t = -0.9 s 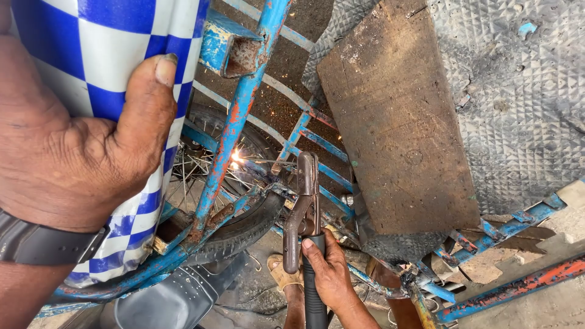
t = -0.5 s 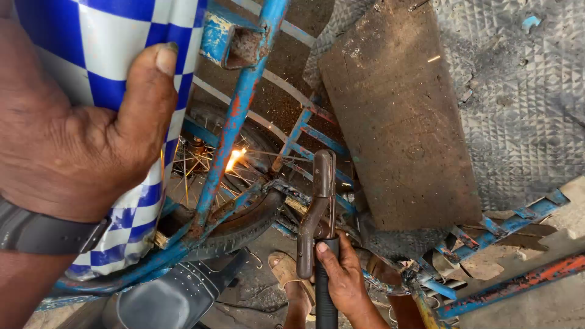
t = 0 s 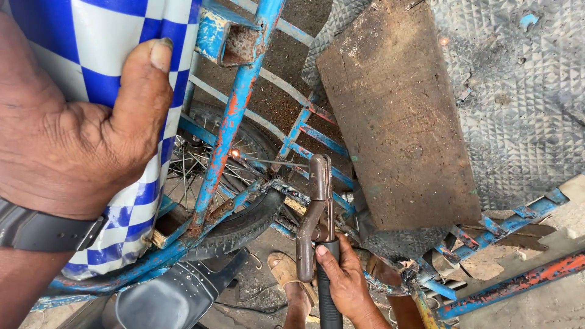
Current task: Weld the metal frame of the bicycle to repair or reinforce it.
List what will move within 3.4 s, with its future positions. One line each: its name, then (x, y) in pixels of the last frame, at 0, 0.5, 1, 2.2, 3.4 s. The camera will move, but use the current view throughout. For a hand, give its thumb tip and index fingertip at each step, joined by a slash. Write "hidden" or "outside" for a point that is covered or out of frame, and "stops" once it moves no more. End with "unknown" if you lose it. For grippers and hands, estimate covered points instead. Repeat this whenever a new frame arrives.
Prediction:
left hand: (167, 58)/(121, 8) (161, 51)/outside (166, 53)/outside (161, 50)/outside (165, 46)/outside

